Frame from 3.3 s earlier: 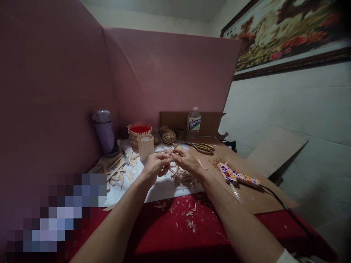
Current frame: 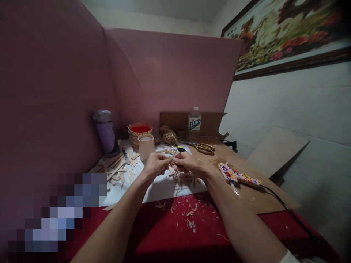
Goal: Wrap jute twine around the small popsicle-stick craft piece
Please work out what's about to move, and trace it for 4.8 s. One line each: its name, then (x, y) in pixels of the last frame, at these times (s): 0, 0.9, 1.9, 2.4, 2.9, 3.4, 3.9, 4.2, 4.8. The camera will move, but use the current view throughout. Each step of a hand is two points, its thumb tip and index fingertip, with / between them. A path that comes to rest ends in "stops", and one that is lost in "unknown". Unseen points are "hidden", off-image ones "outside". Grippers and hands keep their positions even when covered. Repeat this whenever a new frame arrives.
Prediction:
braided length of jute twine: (173, 157) (163, 150) (172, 153) (171, 156) (177, 155) (172, 154) (171, 155) (170, 157) (164, 150)
left hand: (174, 159)/(173, 164) (165, 156)/(164, 157) (174, 158)/(171, 164) (170, 159)/(170, 162) (177, 168)/(176, 173) (176, 159)/(175, 164) (172, 159)/(170, 164) (170, 160)/(168, 163) (166, 155)/(165, 157)
right hand: (171, 160)/(175, 167) (167, 165)/(168, 168) (171, 155)/(174, 163) (171, 159)/(174, 164) (174, 154)/(178, 159) (172, 159)/(175, 163) (174, 159)/(174, 163) (175, 159)/(173, 163) (169, 169)/(174, 175)

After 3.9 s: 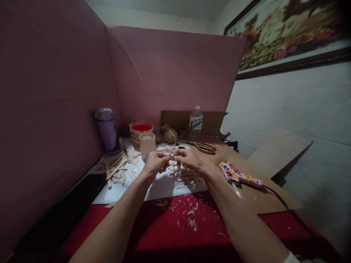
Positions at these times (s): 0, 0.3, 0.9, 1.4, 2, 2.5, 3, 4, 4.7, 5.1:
braided length of jute twine: (172, 153) (172, 156) (166, 148) (170, 153) (174, 153) (176, 153) (176, 151) (183, 157) (188, 162) (170, 150)
left hand: (174, 157)/(171, 162) (171, 159)/(170, 162) (168, 154)/(166, 155) (174, 155)/(172, 158) (176, 159)/(173, 163) (177, 158)/(175, 163) (178, 159)/(174, 163) (192, 173)/(184, 177) (194, 177)/(189, 181) (175, 156)/(173, 159)
right hand: (175, 158)/(175, 161) (176, 158)/(174, 162) (170, 167)/(175, 173) (170, 155)/(171, 161) (173, 154)/(177, 159) (175, 153)/(177, 158) (177, 148)/(178, 152) (179, 149)/(179, 151) (181, 147)/(183, 153) (173, 147)/(172, 153)

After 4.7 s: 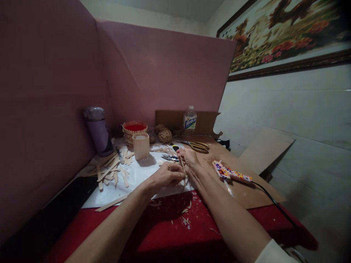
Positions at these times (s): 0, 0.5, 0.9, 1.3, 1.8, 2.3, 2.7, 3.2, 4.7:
braided length of jute twine: (182, 162) (164, 150) (165, 151) (166, 154) (169, 152) (166, 150) (164, 152) stops
left hand: (188, 176)/(183, 180) (169, 156)/(168, 159) (169, 156)/(168, 161) (165, 158)/(167, 160) (170, 158)/(170, 162) (168, 154)/(167, 152) (167, 159)/(169, 158) (170, 160)/(168, 163) (167, 158)/(164, 160)
right hand: (175, 147)/(177, 153) (167, 147)/(167, 154) (164, 160)/(165, 162) (167, 160)/(172, 164) (171, 154)/(171, 158) (166, 153)/(170, 158) (165, 156)/(169, 162) (166, 158)/(170, 163) (169, 154)/(173, 159)

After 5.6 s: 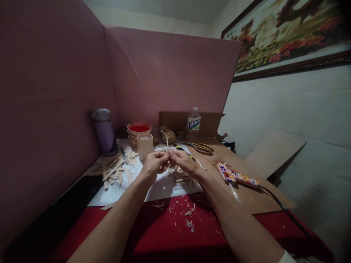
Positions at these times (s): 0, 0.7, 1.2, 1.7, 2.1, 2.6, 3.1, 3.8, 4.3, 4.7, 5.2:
braided length of jute twine: (167, 150) (172, 156) (171, 156) (171, 152) (171, 153) (171, 155) (165, 151) (168, 147) (172, 156) stops
left hand: (173, 155)/(170, 158) (171, 159)/(171, 162) (171, 159)/(170, 163) (172, 156)/(172, 157) (173, 162)/(172, 167) (173, 158)/(170, 164) (166, 156)/(165, 160) (172, 154)/(169, 158) (174, 159)/(172, 161) (173, 160)/(173, 163) (165, 161)/(168, 163)
right hand: (168, 153)/(168, 161) (173, 157)/(173, 164) (173, 157)/(175, 162) (171, 158)/(175, 162) (171, 163)/(174, 166) (172, 162)/(173, 166) (169, 161)/(172, 166) (168, 153)/(167, 160) (171, 156)/(177, 163) (173, 159)/(173, 165) (173, 160)/(177, 163)

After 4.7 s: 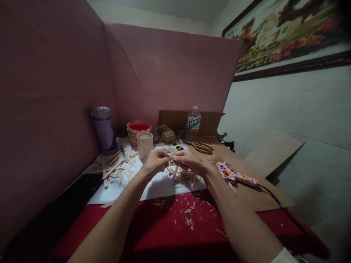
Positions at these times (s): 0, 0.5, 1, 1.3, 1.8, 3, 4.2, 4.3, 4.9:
braided length of jute twine: (172, 155) (172, 157) (172, 153) (174, 152) (174, 155) (164, 145) (174, 156) stops
left hand: (173, 159)/(172, 162) (165, 160)/(168, 162) (171, 153)/(171, 156) (174, 159)/(173, 162) (173, 161)/(172, 164) (165, 153)/(162, 156) (172, 160)/(172, 162) (172, 161)/(172, 163) (176, 169)/(178, 171)

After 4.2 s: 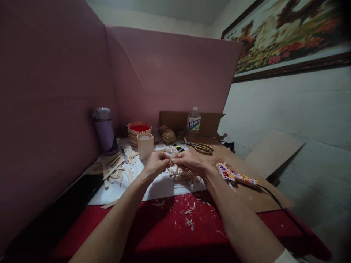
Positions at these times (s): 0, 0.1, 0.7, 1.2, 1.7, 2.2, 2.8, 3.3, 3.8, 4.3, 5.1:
braided length of jute twine: (174, 156) (173, 157) (175, 157) (175, 153) (174, 156) (173, 159) (167, 146) (171, 148) (174, 149) (175, 149) (181, 155)
left hand: (173, 161)/(173, 162) (172, 162)/(172, 163) (176, 169)/(178, 172) (174, 161)/(174, 164) (173, 161)/(172, 165) (172, 162)/(170, 166) (167, 157)/(167, 159) (170, 157)/(169, 160) (174, 159)/(171, 162) (175, 161)/(171, 164) (182, 168)/(178, 171)
right hand: (173, 160)/(173, 166) (173, 162)/(173, 167) (173, 155)/(176, 160) (169, 161)/(172, 166) (173, 162)/(176, 168) (175, 164)/(172, 167) (169, 174)/(173, 178) (167, 155)/(164, 160) (171, 154)/(176, 160) (172, 150)/(175, 155) (180, 146)/(180, 147)

